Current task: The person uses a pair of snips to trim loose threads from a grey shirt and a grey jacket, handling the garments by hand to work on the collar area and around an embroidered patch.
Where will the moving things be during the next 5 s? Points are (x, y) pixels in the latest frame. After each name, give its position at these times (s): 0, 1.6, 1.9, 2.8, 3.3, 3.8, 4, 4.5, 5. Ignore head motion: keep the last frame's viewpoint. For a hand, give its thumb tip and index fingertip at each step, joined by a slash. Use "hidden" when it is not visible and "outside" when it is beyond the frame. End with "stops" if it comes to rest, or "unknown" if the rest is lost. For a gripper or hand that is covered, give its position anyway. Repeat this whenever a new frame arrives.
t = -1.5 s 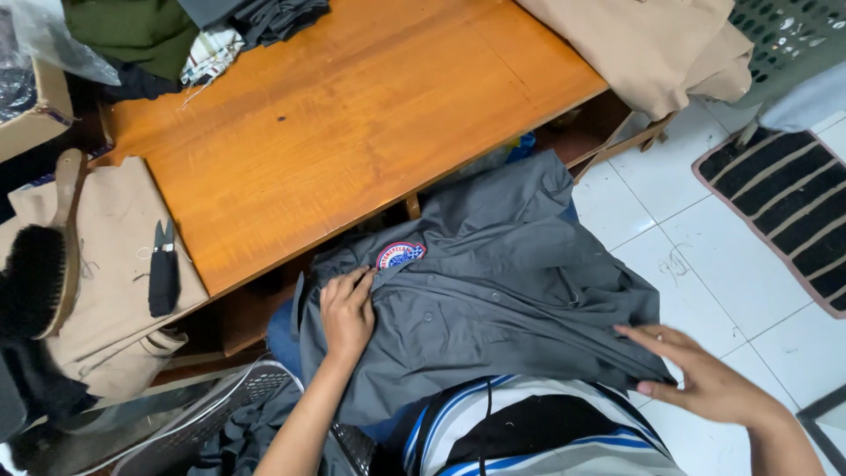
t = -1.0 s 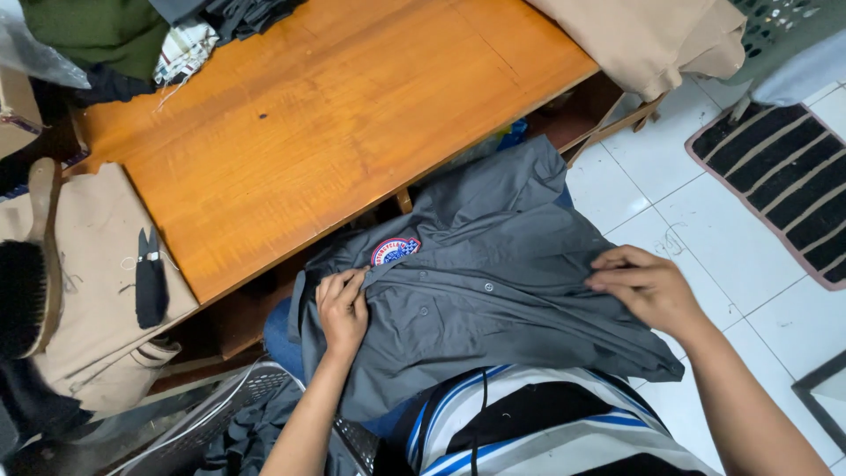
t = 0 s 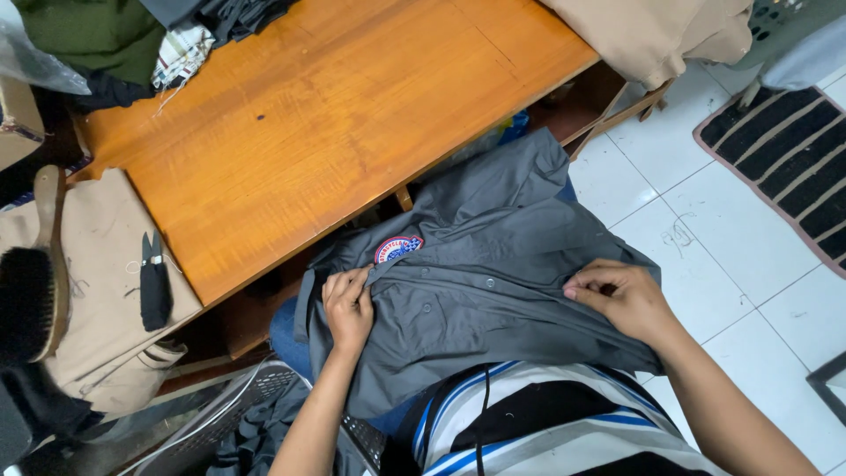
grey button-up shirt with embroidered patch: (484, 284) (511, 285) (485, 294) (479, 288) stops
left hand: (365, 282)/(373, 269) (379, 306)/(380, 280) (398, 327)/(396, 291) (467, 299)/(469, 300) (475, 316)/(471, 303) (467, 304)/(470, 322) (466, 306)/(474, 307) (467, 308)/(478, 306) (474, 317)/(484, 308)
right hand: (566, 292)/(564, 284) (744, 253)/(751, 222) (629, 248)/(621, 231) (475, 324)/(481, 325) (478, 316)/(483, 316) (475, 317)/(480, 313) (478, 306)/(476, 310) (478, 309)/(481, 314) (480, 310)/(478, 307)

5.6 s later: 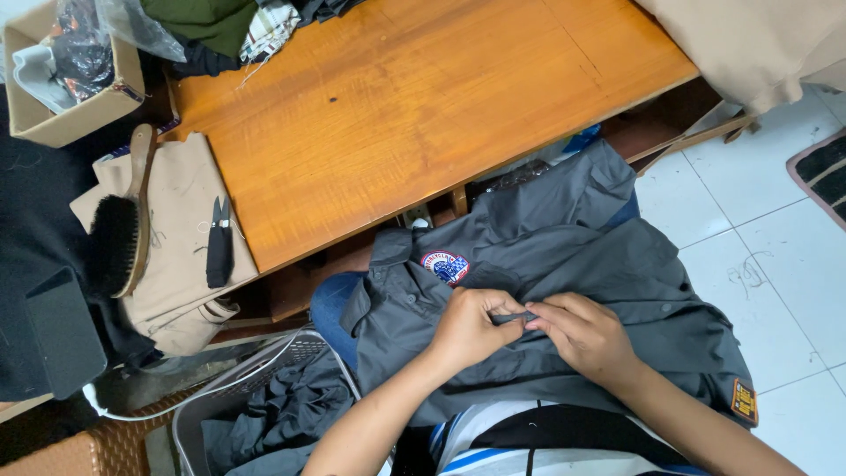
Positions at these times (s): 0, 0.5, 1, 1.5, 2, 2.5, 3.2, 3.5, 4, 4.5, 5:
grey button-up shirt with embroidered patch: (535, 294) (535, 294) (537, 296) (540, 296) (536, 303) (528, 303) (525, 297) (531, 304) (535, 304) (541, 310) (570, 309)
left hand: (522, 323)/(524, 314) (525, 323)/(531, 313) (535, 326)/(529, 319) (535, 331)/(551, 310) (529, 343)/(554, 326) (529, 338)/(534, 326) (533, 333)/(540, 314) (533, 341)/(547, 328) (517, 328)/(524, 327) (500, 340)/(521, 317) (568, 306)/(565, 308)
right hand: (532, 319)/(526, 306) (535, 311)/(540, 323) (550, 307)/(553, 330) (558, 311)/(568, 335) (558, 335)/(577, 352) (550, 321)/(545, 318) (560, 313)/(539, 317) (565, 331)/(539, 334) (579, 332)/(588, 304) (566, 324)/(575, 284) (584, 331)/(586, 322)

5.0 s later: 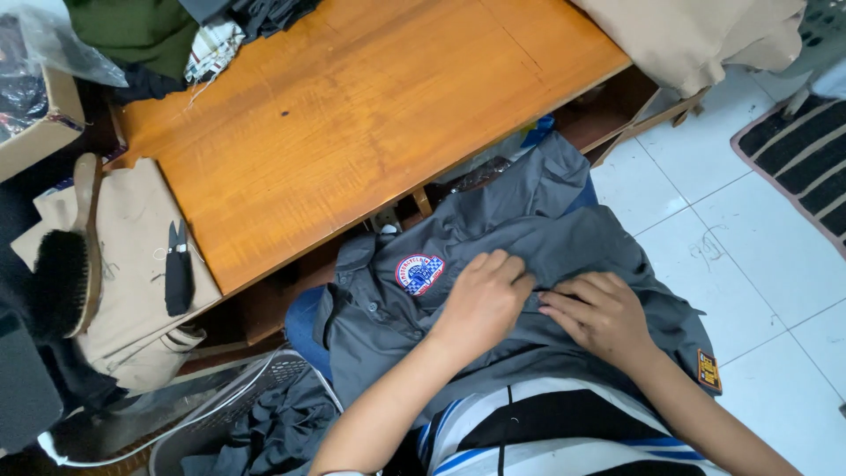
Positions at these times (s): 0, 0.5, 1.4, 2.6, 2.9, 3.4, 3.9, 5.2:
left hand: (525, 284)/(523, 287) (509, 287)/(519, 276) (521, 279)/(521, 276) (536, 298)/(544, 284) (538, 299)/(541, 283) (538, 295)/(544, 282) stops
right hand: (544, 308)/(545, 299) (527, 308)/(531, 300) (541, 295)/(535, 284) (548, 296)/(548, 294) (547, 297)/(548, 287) (552, 288)/(552, 287) (550, 291)/(555, 291) (548, 283)/(555, 255)

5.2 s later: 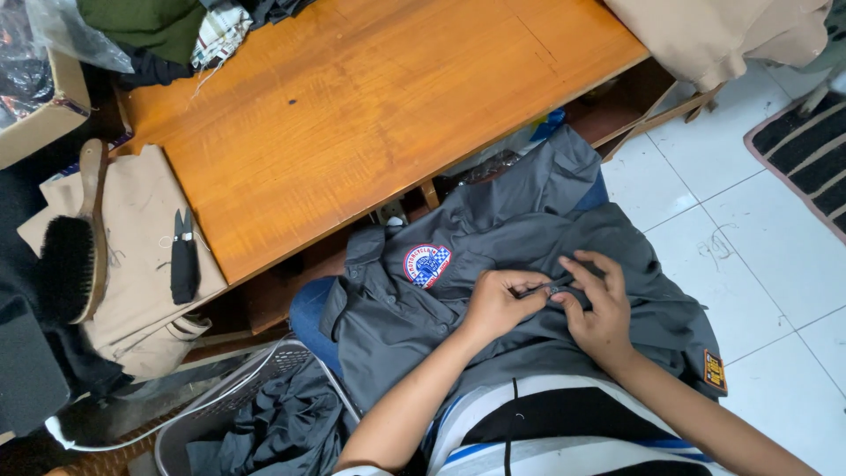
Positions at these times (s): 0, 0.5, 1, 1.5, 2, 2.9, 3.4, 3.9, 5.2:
grey button-up shirt with embroidered patch: (526, 288) (524, 273) (520, 273) (504, 281) (495, 285) (511, 301) (527, 274) (519, 281) (520, 271)
left hand: (548, 294)/(549, 280) (546, 300)/(550, 292) (545, 311)/(552, 290) (535, 308)/(551, 306) (534, 313)/(553, 299) (479, 350)/(486, 332) (566, 288)/(574, 285) (562, 284)/(566, 269) (574, 305)/(581, 289)
right hand: (555, 285)/(562, 257) (564, 285)/(559, 295) (567, 287)/(569, 308) (555, 297)/(562, 314) (551, 306)/(560, 318) (630, 303)/(632, 306) (590, 302)/(591, 298) (580, 291)/(578, 285) (588, 306)/(604, 300)

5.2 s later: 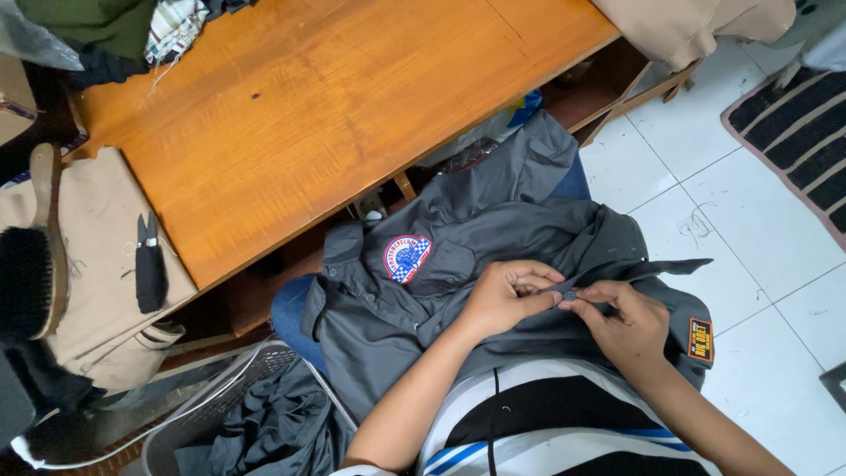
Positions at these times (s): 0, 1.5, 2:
left hand: (557, 297)/(564, 280) (554, 300)/(563, 295) (545, 309)/(560, 294)
right hand: (571, 298)/(587, 290) (563, 289)/(572, 297) (563, 287)/(569, 311)

